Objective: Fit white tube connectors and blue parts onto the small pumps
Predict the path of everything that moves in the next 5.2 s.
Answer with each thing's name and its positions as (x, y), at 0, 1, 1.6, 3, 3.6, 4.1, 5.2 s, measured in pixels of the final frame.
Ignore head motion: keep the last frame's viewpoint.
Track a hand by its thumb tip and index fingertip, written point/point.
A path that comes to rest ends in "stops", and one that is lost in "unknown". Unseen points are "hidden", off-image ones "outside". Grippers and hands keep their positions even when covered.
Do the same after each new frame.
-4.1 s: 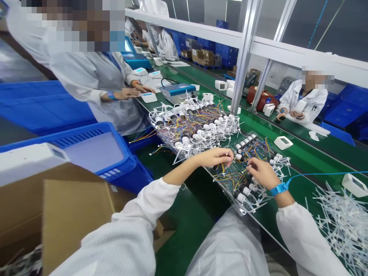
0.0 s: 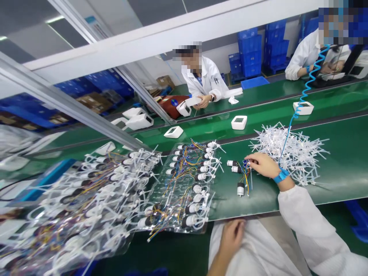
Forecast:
white cross-shaped tube connector: (251, 176) (262, 163) (252, 168) (257, 172) (256, 173) (264, 161) (249, 185)
small black and white wired pump: (240, 189) (238, 187) hidden hidden hidden (242, 174) (240, 189)
small black and white wired pump: (236, 169) (235, 170) (235, 170) (234, 170) (232, 172) (226, 169) (221, 170)
right hand: (249, 163)/(244, 161) (255, 152)/(251, 153) (246, 172)/(241, 166) (243, 164)/(238, 160) (243, 164)/(241, 160) (255, 152)/(258, 149) (242, 185)/(237, 180)

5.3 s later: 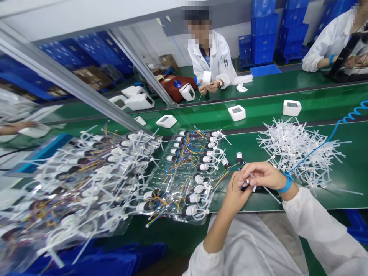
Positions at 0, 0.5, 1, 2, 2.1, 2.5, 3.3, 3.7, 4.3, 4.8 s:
white cross-shaped tube connector: (258, 185) (268, 165) (272, 187) (268, 179) (267, 179) (267, 183) (263, 178) (256, 176) (258, 178) (264, 174)
small black and white wired pump: (245, 186) (254, 180) (249, 182) (247, 179) (246, 180) (244, 179) (241, 177) (248, 181) (248, 181) (245, 181)
small blue valve: hidden (250, 190) (247, 193) (241, 201) stops
left hand: (253, 183)/(251, 173) (247, 179)/(252, 181) (244, 184)/(249, 185) (244, 186)/(244, 186) (240, 187)/(241, 184) (241, 222)/(243, 220) (244, 181)/(242, 182) (250, 185)/(251, 179) (250, 184)/(247, 173) (246, 184)/(247, 173)
right hand: (250, 183)/(244, 178) (263, 157)/(261, 152) (272, 186)/(268, 169) (267, 180)/(267, 165) (267, 180)/(266, 168) (269, 180)/(268, 173) (265, 182)/(267, 169) (257, 183)/(258, 171) (259, 181)/(262, 171) (257, 178)/(260, 172)

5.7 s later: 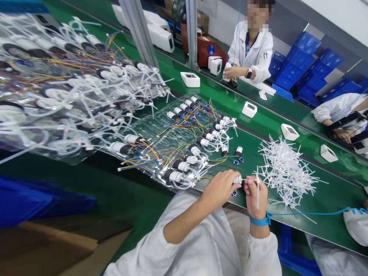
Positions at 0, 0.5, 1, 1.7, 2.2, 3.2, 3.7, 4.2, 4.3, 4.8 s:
white cross-shaped tube connector: (257, 181) (255, 184) (255, 184) (254, 183) (252, 184) (251, 189) (252, 188) (254, 188) (254, 189) (251, 190)
left hand: (239, 183)/(239, 179) (241, 184)/(239, 181) (242, 186)/(238, 182) (240, 187)/(237, 183) (240, 188)/(237, 182) (240, 187)/(237, 184) (238, 185)/(238, 181) (240, 187)/(237, 184) (240, 187)/(237, 184) (239, 189)/(235, 188)
right hand: (247, 179)/(247, 179) (244, 181)/(245, 181) (244, 181)/(247, 182) (241, 182)/(246, 180) (240, 182)/(246, 182) (239, 185)/(239, 185) (237, 184)/(237, 183) (242, 183)/(241, 183) (242, 184)/(242, 184) (240, 185)/(238, 185)

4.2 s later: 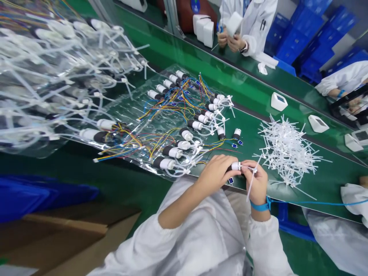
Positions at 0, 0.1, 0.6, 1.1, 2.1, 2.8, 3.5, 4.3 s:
white cross-shaped tube connector: (254, 170) (254, 172) (251, 172) (252, 169) (248, 172) (252, 160) stops
small black and white wired pump: (235, 166) (235, 167) (233, 168) (234, 165) (229, 165) (233, 157) stops
small blue valve: (231, 181) (231, 181) (231, 181) (231, 181) (231, 181) (231, 181) (236, 175) (236, 170)
left hand: (240, 171)/(237, 167) (240, 171)/(237, 167) (239, 172)/(234, 171) (237, 167)/(238, 164) (231, 164)/(234, 163) (225, 168)/(233, 165) (241, 180)/(240, 175) (238, 170)/(239, 172)
right hand: (242, 167)/(241, 167) (242, 167)/(241, 168) (240, 169)/(238, 169) (241, 168)/(240, 167) (243, 164)/(241, 161) (252, 170)/(249, 170) (250, 172)/(247, 168) (243, 170)/(240, 168)

